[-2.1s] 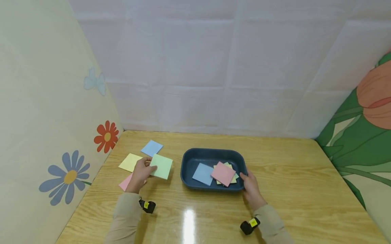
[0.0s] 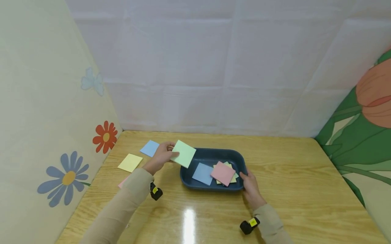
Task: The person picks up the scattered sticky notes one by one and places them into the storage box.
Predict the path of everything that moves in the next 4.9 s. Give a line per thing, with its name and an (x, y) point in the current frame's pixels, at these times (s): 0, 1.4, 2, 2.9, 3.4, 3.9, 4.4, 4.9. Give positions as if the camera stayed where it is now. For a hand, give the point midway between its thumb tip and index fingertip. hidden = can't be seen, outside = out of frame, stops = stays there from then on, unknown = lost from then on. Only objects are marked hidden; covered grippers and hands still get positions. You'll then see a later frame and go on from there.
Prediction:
green sticky note pad: (183, 154) (203, 160) (203, 167) (202, 172) stops
left hand: (180, 151) (202, 156) (200, 163) (200, 161) (196, 155) (189, 149) (181, 147) (172, 145)

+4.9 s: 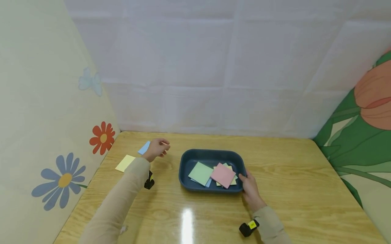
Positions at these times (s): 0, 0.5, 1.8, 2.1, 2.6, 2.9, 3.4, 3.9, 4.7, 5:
left hand: (170, 146) (160, 143) (147, 147) (148, 150) (148, 151) (149, 153) (147, 150) stops

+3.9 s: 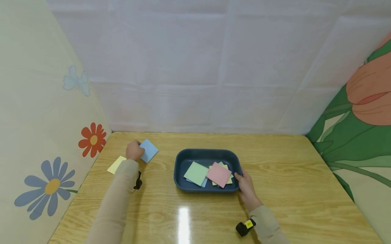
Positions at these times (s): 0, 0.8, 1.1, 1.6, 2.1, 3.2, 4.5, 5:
blue sticky note pad: (147, 150) (146, 151) (146, 152) (147, 149) (148, 149) (153, 144) (168, 146) (174, 148)
left hand: (140, 148) (141, 148) (140, 148) (141, 146) (141, 146) (145, 141) (161, 142) (167, 144)

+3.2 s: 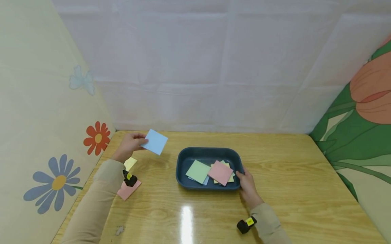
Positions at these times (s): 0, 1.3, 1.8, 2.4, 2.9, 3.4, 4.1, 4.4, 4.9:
blue sticky note pad: (155, 142) (169, 144) (175, 145) (182, 149) (186, 151) (191, 154) (197, 160) (197, 164) (199, 168)
left hand: (147, 140) (163, 141) (169, 142) (176, 145) (181, 146) (186, 149) (193, 156) (194, 158) (196, 162)

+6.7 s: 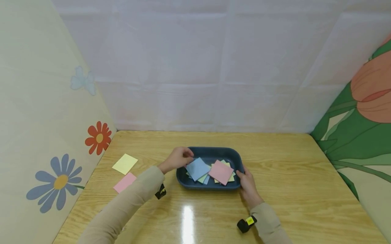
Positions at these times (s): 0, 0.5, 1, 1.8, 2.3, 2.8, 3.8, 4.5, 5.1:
left hand: (194, 160) (190, 156) (185, 155) (176, 159) (169, 159) (164, 160) (147, 158) (134, 157) (126, 158)

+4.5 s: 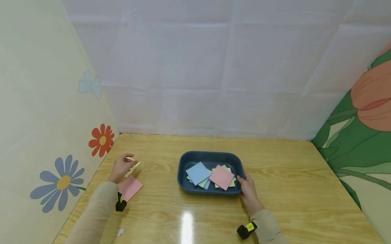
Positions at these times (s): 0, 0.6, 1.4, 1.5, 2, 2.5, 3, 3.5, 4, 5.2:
left hand: (135, 159) (128, 161) (124, 165) (124, 166) (125, 169) (125, 170) (124, 166) (121, 165) (120, 163) (121, 159)

